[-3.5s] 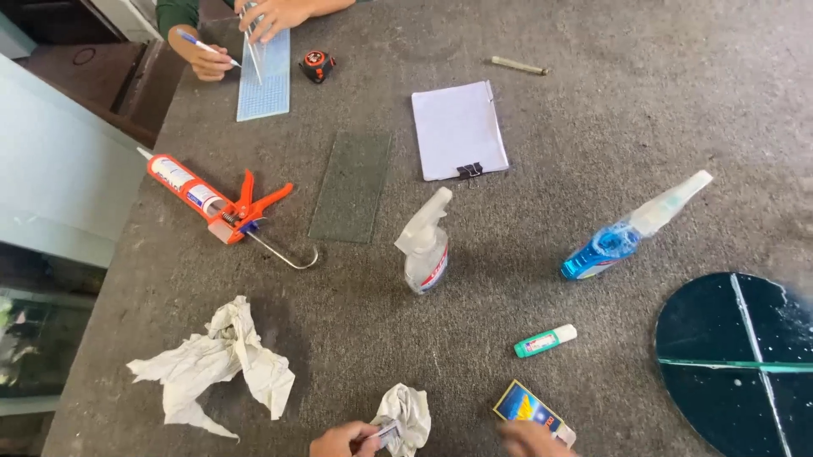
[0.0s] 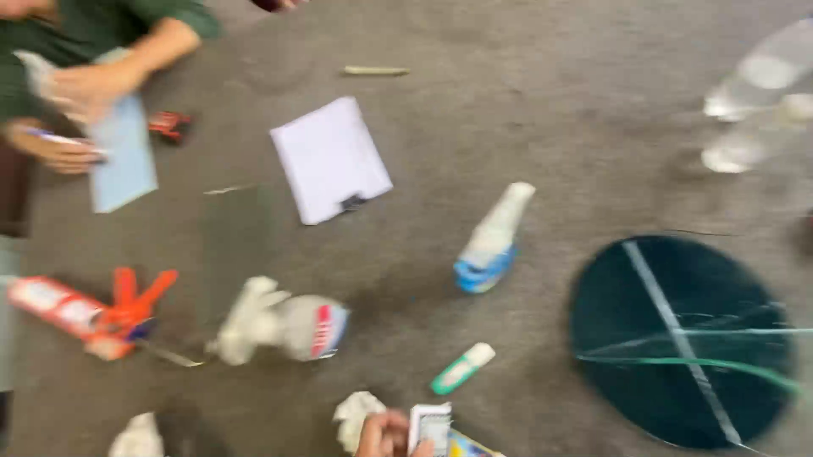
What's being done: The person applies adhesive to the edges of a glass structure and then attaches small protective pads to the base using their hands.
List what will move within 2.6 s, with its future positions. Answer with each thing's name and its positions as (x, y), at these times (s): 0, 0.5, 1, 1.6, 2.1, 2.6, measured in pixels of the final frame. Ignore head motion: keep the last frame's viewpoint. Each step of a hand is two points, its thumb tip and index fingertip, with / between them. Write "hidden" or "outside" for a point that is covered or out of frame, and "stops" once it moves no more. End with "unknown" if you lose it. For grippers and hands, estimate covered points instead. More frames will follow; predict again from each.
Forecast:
small razor blade: (429, 429) (373, 448) outside outside outside outside
small crumpled white tissue: (358, 416) (358, 416) (358, 416) (355, 439) (369, 453) (351, 454)

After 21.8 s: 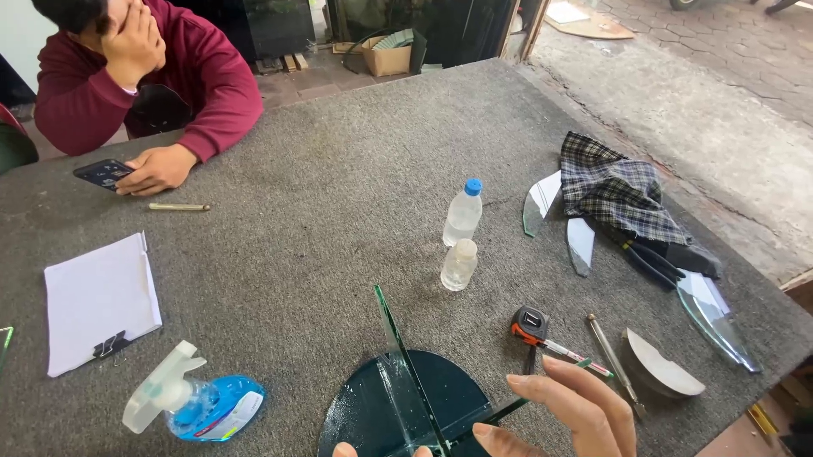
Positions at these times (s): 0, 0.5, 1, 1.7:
right hand: (481, 421)/(515, 379) (627, 452)/(639, 398) (550, 452)/(549, 411) (511, 442)/(515, 413)

